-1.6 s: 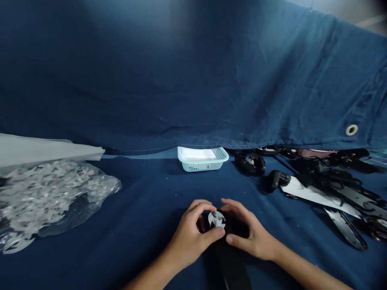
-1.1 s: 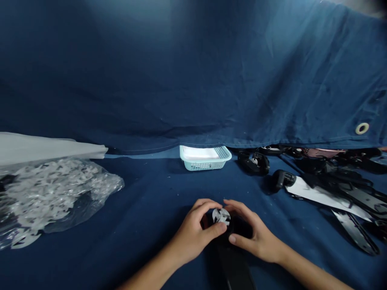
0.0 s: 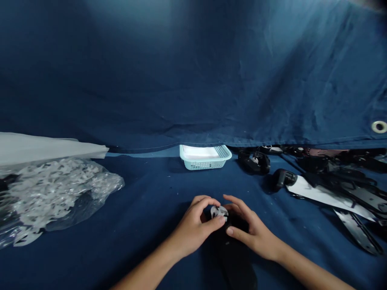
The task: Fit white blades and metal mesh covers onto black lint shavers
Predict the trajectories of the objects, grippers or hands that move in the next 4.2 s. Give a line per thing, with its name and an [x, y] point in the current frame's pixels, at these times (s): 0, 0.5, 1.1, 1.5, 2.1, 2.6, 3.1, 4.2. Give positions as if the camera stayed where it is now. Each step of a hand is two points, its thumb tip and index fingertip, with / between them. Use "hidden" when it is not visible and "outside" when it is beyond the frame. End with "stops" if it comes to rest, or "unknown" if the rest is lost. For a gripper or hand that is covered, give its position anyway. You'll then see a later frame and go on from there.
black lint shaver: [232, 248] [230, 252] [228, 255] [230, 258] [230, 258] [230, 258] [230, 256] [230, 261]
white round blade: [219, 213] [218, 215] [224, 217] [224, 220] [223, 219] [225, 221] [225, 220] [231, 227]
left hand: [223, 219]/[222, 207] [225, 223]/[218, 210] [232, 245]/[223, 209] [229, 243]/[222, 212] [229, 241]/[222, 212] [229, 241]/[222, 210] [228, 241]/[222, 212] [220, 241]/[225, 214]
right hand: [227, 229]/[224, 197] [229, 235]/[220, 213] [244, 235]/[221, 223] [230, 220]/[223, 228] [231, 217]/[227, 220] [223, 208]/[225, 209] [241, 215]/[226, 217] [237, 252]/[226, 228]

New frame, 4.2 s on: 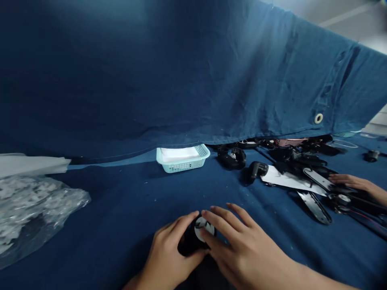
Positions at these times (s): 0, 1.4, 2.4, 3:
black lint shaver: [204, 264] [202, 252] stops
left hand: [197, 245]/[199, 217] [201, 249]/[197, 210] [200, 250]/[196, 211] [201, 253]/[196, 212]
right hand: [208, 254]/[198, 232] [201, 232]/[196, 219] [203, 232]/[195, 228] [206, 234]/[196, 230]

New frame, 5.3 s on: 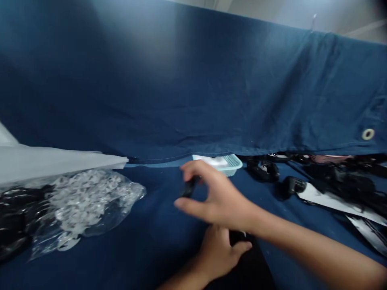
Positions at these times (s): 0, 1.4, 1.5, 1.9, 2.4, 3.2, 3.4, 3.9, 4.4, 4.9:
black lint shaver: hidden [256, 247] [259, 245] [269, 238] [274, 223] [271, 230] [269, 227] [270, 232] [270, 231] [269, 228]
metal mesh cover with black rim: [189, 188] [250, 222] [249, 220] [250, 213] [254, 217] [253, 217] [253, 221] [249, 218] [252, 217] [249, 213]
right hand: [181, 206]/[185, 189] [258, 238]/[251, 199] [262, 226]/[250, 200] [262, 212]/[243, 223] [276, 242]/[268, 204] [274, 243]/[260, 209] [273, 248]/[260, 208] [278, 249]/[259, 208] [275, 245]/[258, 209] [277, 234]/[257, 208]

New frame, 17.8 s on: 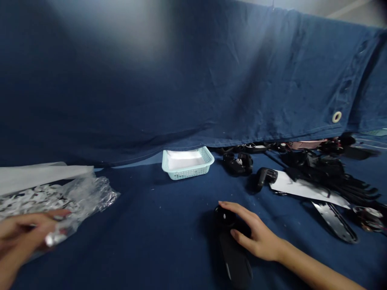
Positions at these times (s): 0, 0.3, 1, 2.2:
white round blade: hidden [191, 259] [207, 198] [210, 203]
right hand: [236, 233]/[223, 208] [237, 243]/[228, 205] [217, 211]/[209, 172] [373, 135]/[357, 140]

